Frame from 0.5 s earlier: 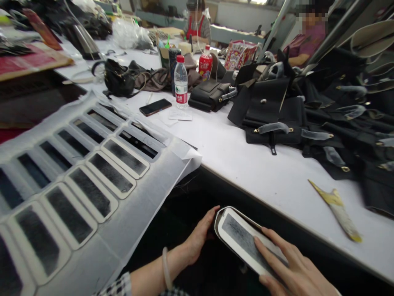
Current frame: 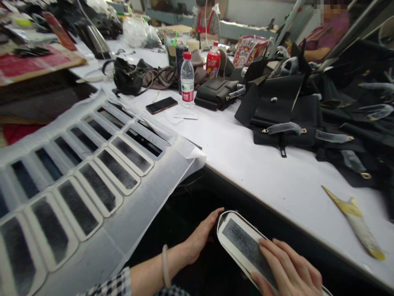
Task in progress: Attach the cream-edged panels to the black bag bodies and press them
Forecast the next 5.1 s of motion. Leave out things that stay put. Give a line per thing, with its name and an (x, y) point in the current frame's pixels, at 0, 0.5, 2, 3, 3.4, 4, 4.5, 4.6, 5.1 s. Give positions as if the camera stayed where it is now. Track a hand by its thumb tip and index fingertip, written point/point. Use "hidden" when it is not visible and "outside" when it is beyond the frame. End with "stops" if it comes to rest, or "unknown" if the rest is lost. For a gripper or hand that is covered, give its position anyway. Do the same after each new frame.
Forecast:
cream-edged panel: (259, 257) hidden (272, 268) (273, 270) (273, 267) (274, 264) (265, 259) (265, 258) (274, 265)
black bag body: (231, 267) (229, 262) (227, 265) (223, 265) (224, 263) (227, 258) (217, 255) (215, 255) (247, 280)
left hand: (215, 212)/(224, 211) (216, 212)/(225, 209) (219, 210)/(229, 212) (224, 216)/(232, 220) (228, 221)/(234, 217) (228, 218)/(231, 227) (217, 209)/(223, 216) (214, 207)/(220, 214) (219, 209)/(224, 221)

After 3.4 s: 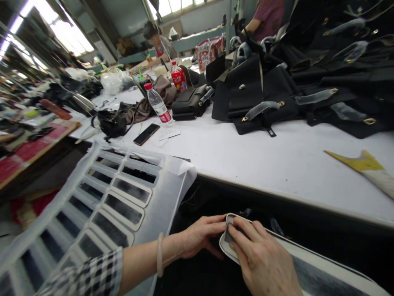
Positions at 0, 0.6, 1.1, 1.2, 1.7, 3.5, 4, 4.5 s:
cream-edged panel: (286, 265) (287, 260) (278, 257) (277, 256) (285, 262) (310, 274) (303, 269) (297, 275)
black bag body: (234, 275) (236, 269) (230, 267) (230, 268) (268, 288) (299, 295) outside outside
left hand: (228, 226)/(237, 219) (229, 223)/(236, 231) (217, 217)/(230, 221) (216, 215)/(228, 220) (225, 215)/(236, 225) outside outside outside
right hand: (240, 238)/(227, 229) (242, 241)/(229, 225) (249, 250)/(227, 228) (250, 250)/(227, 228) (245, 251)/(223, 226) (373, 280)/(332, 274) unknown

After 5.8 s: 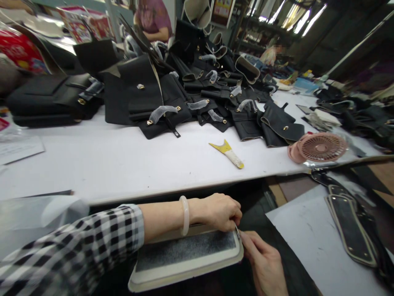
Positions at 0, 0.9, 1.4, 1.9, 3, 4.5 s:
cream-edged panel: (188, 253) (186, 251) (195, 245) (193, 249) (194, 251) (184, 251)
black bag body: (194, 281) (185, 262) (194, 269) (191, 254) (196, 276) (177, 259)
left hand: (233, 225)/(234, 228) (202, 226)/(215, 211) (205, 232)/(210, 226) (215, 230)/(222, 222) (219, 249)/(218, 238) (165, 227)/(169, 217)
right hand: (240, 235)/(235, 240) (226, 232)/(217, 218) (222, 198)/(215, 210) (193, 197)/(192, 203) (215, 224)/(212, 228) (172, 230)/(165, 221)

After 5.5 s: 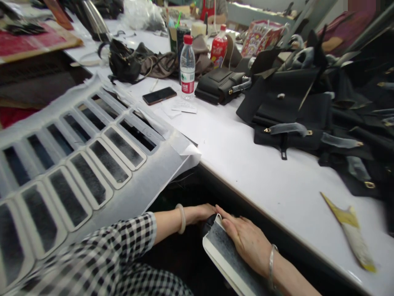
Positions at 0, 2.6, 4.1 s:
cream-edged panel: (237, 261) (254, 275) (259, 277)
black bag body: (225, 263) (249, 283) (253, 283)

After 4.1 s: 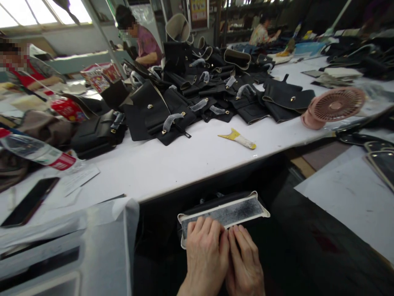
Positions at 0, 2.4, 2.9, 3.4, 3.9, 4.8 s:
cream-edged panel: (223, 218) (221, 219) (220, 221) (236, 205) (220, 218) (221, 221)
black bag body: (223, 226) (223, 228) (218, 224) (219, 200) (216, 209) (213, 211)
yellow forked scraper tool: (238, 139) (238, 139) (238, 139) (238, 139) (248, 140) (279, 234)
left hand: (221, 230)/(223, 241) (188, 172)/(203, 172) (290, 190)/(272, 216) (282, 173)/(284, 181) (261, 210)/(271, 212) (265, 214)/(276, 205)
right hand: (230, 254)/(232, 235) (263, 208)/(261, 204) unknown

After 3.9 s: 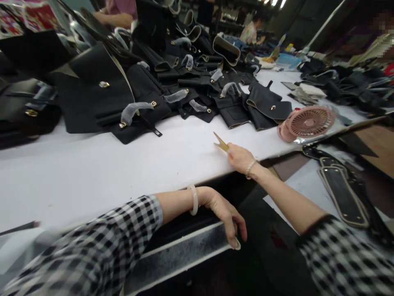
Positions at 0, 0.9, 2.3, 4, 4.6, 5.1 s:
cream-edged panel: (182, 256) (183, 254) (185, 250) (192, 253) (202, 252) (192, 263)
black bag body: (179, 243) (176, 241) (174, 239) (190, 261) (198, 259) (189, 274)
yellow forked scraper tool: (227, 148) (247, 265) (227, 259) hidden hidden (247, 211)
left hand: (232, 246)/(243, 243) (236, 248)/(247, 226) (239, 240)/(252, 209) (225, 219)/(222, 229) (225, 219)/(220, 235) (225, 223)/(216, 236)
right hand: (228, 154)/(226, 150) (241, 253)/(240, 265) (221, 238)/(217, 263) unknown

